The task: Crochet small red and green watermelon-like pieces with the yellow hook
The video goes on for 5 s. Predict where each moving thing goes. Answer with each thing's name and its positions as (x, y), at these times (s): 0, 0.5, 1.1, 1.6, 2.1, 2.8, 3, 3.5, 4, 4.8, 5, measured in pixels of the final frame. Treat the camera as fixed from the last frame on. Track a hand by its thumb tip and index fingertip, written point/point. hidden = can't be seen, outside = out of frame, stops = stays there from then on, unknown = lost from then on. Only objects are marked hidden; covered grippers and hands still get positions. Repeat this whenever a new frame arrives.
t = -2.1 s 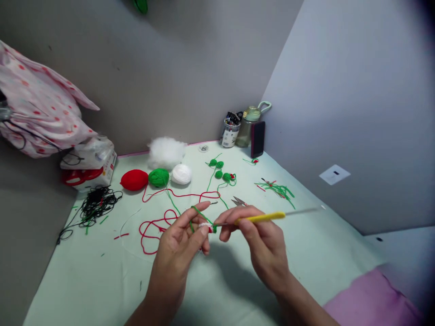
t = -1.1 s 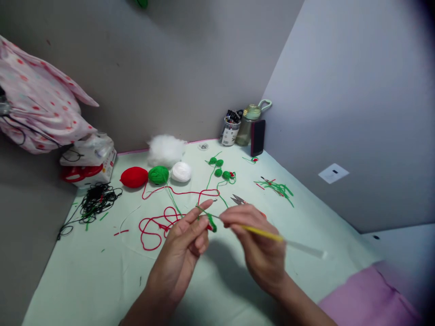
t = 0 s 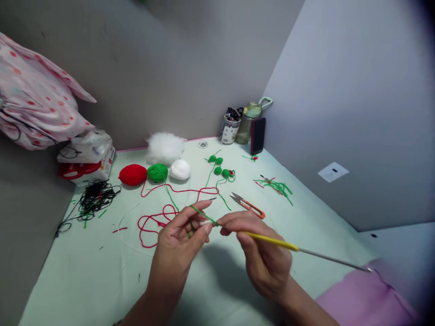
yellow crochet hook: (273, 241) (271, 237) (259, 227) (255, 216) (266, 213) (256, 223) (246, 250) (256, 204) (234, 272) (264, 212) (259, 213)
red, white and green crochet piece with working yarn: (211, 225) (210, 225) (219, 228) (219, 225) (215, 225) (219, 227) (212, 229) (218, 227) (211, 224) (215, 226) (220, 227)
right hand: (240, 231)/(225, 231) (236, 232)/(220, 232) (226, 224)/(214, 223) (232, 214)/(221, 216) (241, 214)/(228, 218) (226, 222)/(212, 222) (227, 229)/(212, 224) (241, 208)/(229, 214) (224, 239)/(207, 233) (239, 215)/(227, 217) (234, 215)/(223, 217)

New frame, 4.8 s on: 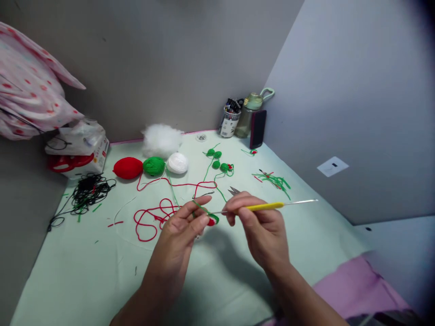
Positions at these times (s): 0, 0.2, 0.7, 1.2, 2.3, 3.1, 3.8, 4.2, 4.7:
yellow crochet hook: (264, 206) (258, 207) (258, 252) (254, 218) (253, 197) (267, 214) (262, 235) (264, 213) (236, 253)
right hand: (237, 209)/(225, 211) (232, 209)/(221, 211) (228, 230)/(211, 225) (227, 216)/(215, 216) (241, 198)/(233, 208) (240, 214)/(227, 216) (229, 223)/(217, 218) (238, 209)/(227, 213) (219, 224)/(207, 218)

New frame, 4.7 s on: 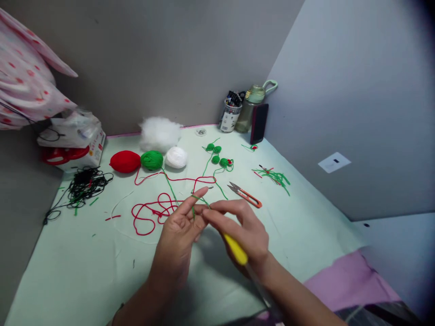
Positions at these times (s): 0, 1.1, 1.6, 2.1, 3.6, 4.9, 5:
yellow crochet hook: (235, 248) (248, 252) (254, 209) (256, 203) (268, 202) stops
red, white and green crochet piece with working yarn: (205, 214) (206, 215) (213, 215) (211, 213) (213, 217) stops
left hand: (212, 208)/(207, 190) (211, 210)/(202, 188) (213, 208)/(208, 190) (210, 206)/(205, 189) (215, 210)/(210, 210) (214, 211)/(210, 216) (214, 212)/(210, 216)
right hand: (218, 219)/(206, 213) (219, 228)/(205, 221) (230, 207)/(219, 209) (232, 204)/(222, 206) (247, 202)/(234, 205) (246, 204)/(233, 206) (245, 205)/(233, 207)

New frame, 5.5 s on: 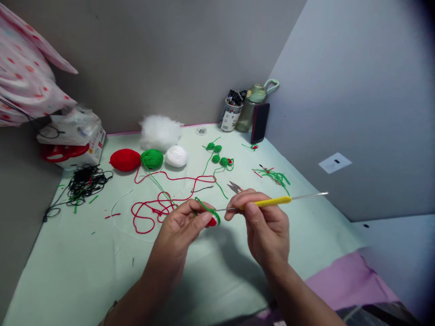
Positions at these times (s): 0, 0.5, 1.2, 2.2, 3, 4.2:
yellow crochet hook: (269, 202) (267, 202) (262, 199) (265, 199) (267, 218) (251, 262)
red, white and green crochet piece with working yarn: (213, 219) (214, 220) (216, 221) (216, 219) (207, 212) (209, 216)
left hand: (214, 209)/(211, 214) (215, 211)/(211, 216) (216, 211)/(211, 207) (216, 211)/(208, 188) stops
right hand: (247, 202)/(236, 207) (245, 203)/(232, 207) (243, 201)/(232, 207) (247, 201)/(235, 207) (234, 213)/(226, 208) (222, 229)/(208, 224)

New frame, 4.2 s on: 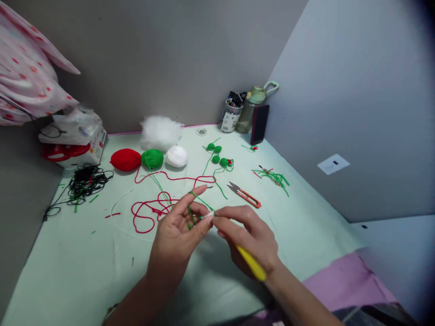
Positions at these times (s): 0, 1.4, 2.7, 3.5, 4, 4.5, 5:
yellow crochet hook: (250, 261) (263, 201) (263, 203) (252, 259) (255, 220) (252, 209) (266, 212)
left hand: (217, 213)/(207, 189) (211, 207)/(207, 190) (209, 206)/(206, 190) (214, 211)/(206, 190) (217, 212)/(209, 188) (213, 208)/(208, 189) (212, 211)/(207, 194)
right hand: (222, 229)/(208, 223) (241, 203)/(228, 206) (237, 206)/(226, 205) (221, 230)/(207, 221) (225, 214)/(213, 213) (231, 208)/(219, 208) (238, 211)/(224, 210)

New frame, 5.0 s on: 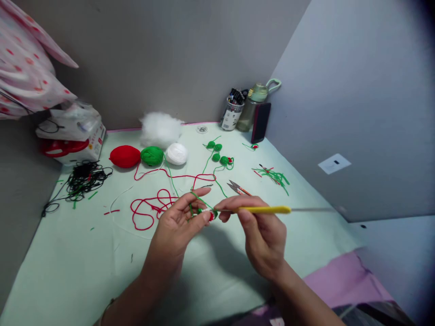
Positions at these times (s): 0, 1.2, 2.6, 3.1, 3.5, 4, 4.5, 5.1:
yellow crochet hook: (267, 210) (253, 214) (259, 209) (263, 204) (256, 193) (236, 251) (233, 252) (253, 194)
right hand: (238, 209)/(224, 208) (226, 207)/(216, 209) (235, 207)/(223, 207) (237, 205)/(227, 205) (242, 196)/(229, 202) (222, 221)/(208, 217) (222, 219)/(207, 213) (238, 196)/(225, 201)

